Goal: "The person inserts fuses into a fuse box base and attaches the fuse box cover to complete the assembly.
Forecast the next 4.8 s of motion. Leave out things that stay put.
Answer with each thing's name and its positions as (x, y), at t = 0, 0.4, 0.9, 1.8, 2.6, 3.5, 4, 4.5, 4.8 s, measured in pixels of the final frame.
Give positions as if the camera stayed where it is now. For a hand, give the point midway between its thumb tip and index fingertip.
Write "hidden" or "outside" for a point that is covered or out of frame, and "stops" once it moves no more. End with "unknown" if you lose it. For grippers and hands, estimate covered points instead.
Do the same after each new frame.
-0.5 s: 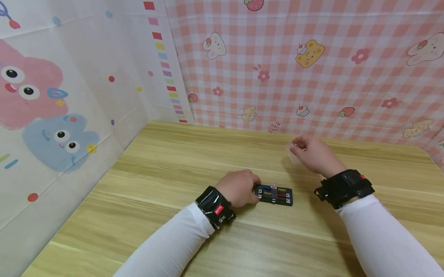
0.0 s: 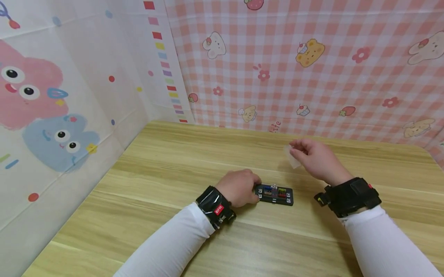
clear plastic fuse box cover: (292, 157) (292, 163) (286, 167) (277, 182) (275, 189) (274, 191) stops
right hand: (286, 147) (283, 153) (277, 161) (268, 177) (264, 184) (264, 187) stops

